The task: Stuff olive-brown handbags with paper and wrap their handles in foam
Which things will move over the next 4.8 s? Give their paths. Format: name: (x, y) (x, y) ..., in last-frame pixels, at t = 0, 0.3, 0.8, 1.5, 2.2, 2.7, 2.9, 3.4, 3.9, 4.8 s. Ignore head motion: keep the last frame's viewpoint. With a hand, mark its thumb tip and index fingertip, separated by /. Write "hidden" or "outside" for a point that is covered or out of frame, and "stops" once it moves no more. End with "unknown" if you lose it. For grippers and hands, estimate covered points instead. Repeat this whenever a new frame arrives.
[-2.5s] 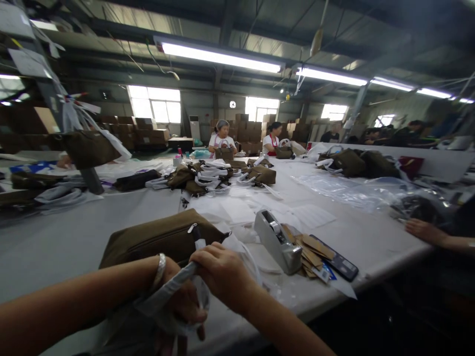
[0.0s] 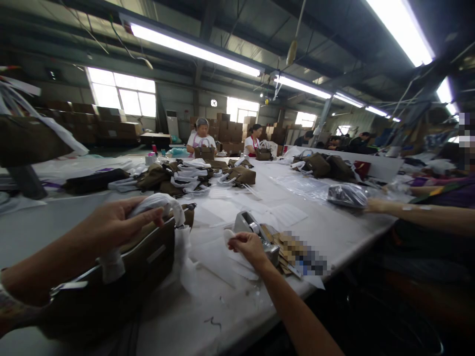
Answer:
olive-brown handbag: (119, 287) (125, 288) (120, 290) (120, 295) (132, 304) (123, 314) (122, 313) (125, 307) (123, 318) (156, 265)
white serrated tag: (229, 237) (208, 232) (188, 237) (176, 236) (161, 210) (182, 217) (173, 201) (173, 198) (168, 206) (185, 222)
left hand: (171, 214)/(163, 220) (197, 227)/(188, 220) (185, 225)/(181, 219) (184, 205)/(178, 221) (180, 214)/(174, 210) (178, 197)/(176, 200) (174, 194)/(175, 189) (170, 202)/(178, 197) (178, 191)/(173, 171) unknown
right hand: (226, 237)/(229, 244) (205, 238)/(211, 243) (207, 234)/(205, 224) (182, 239)/(179, 255) (180, 233)/(187, 241) (187, 220)/(178, 213) (179, 207)/(179, 229) (174, 204)/(172, 218) (180, 215)/(167, 218) (288, 245)/(284, 239)

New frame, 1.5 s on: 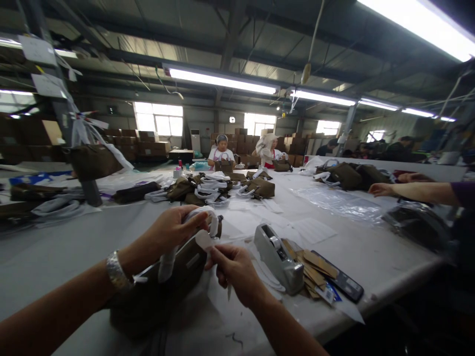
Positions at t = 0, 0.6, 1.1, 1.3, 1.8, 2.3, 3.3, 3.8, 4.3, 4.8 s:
olive-brown handbag: (163, 287) (172, 296) (169, 299) (169, 298) (172, 294) (171, 301) (188, 266) (192, 257) stops
white serrated tag: (206, 241) (195, 218) (214, 224) (206, 210) (207, 208) (204, 214) (214, 229) (218, 234) stops
left hand: (212, 214)/(206, 228) (209, 222)/(203, 218) (209, 207)/(206, 210) (207, 204)/(205, 200) (204, 211)/(209, 208) (211, 202)/(206, 185) unknown
right hand: (210, 245)/(206, 260) (209, 238)/(214, 247) (217, 227)/(208, 221) (210, 215)/(208, 235) (207, 213)/(203, 225) (211, 223)/(200, 225) (314, 263)/(309, 256) (305, 256)/(308, 258) (308, 230)/(301, 231) (258, 291)/(248, 300)

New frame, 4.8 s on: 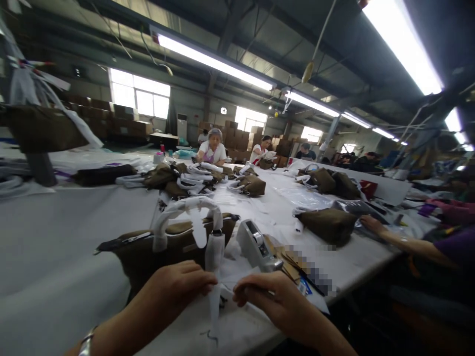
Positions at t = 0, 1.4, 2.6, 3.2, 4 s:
olive-brown handbag: (169, 257) (178, 263) (173, 258) (174, 256) (176, 252)
left hand: (208, 284)/(216, 284) (151, 242)/(161, 239) (153, 260)/(157, 256) (160, 262)/(165, 258) (167, 266)/(172, 266)
right hand: (244, 293)/(233, 302) (165, 248)/(158, 252) (176, 266)/(174, 270) (181, 265)/(177, 267) (179, 261)/(178, 261)

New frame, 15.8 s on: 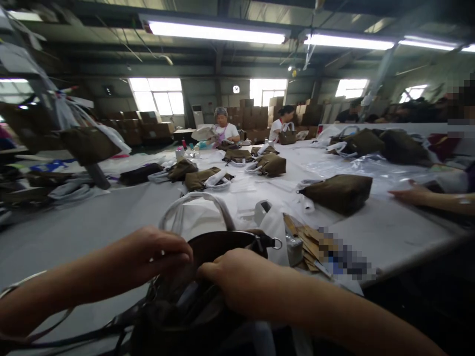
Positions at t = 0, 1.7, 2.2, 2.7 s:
olive-brown handbag: (208, 297) (209, 260) (218, 255) (218, 255)
dark shoulder strap: (85, 334) hidden hidden outside
large sheet of stuffing paper: (74, 227) (74, 227) (74, 227) outside
left hand: (186, 262)/(187, 272) (165, 244)/(191, 234) (124, 314)/(131, 272) (128, 295)/(133, 273)

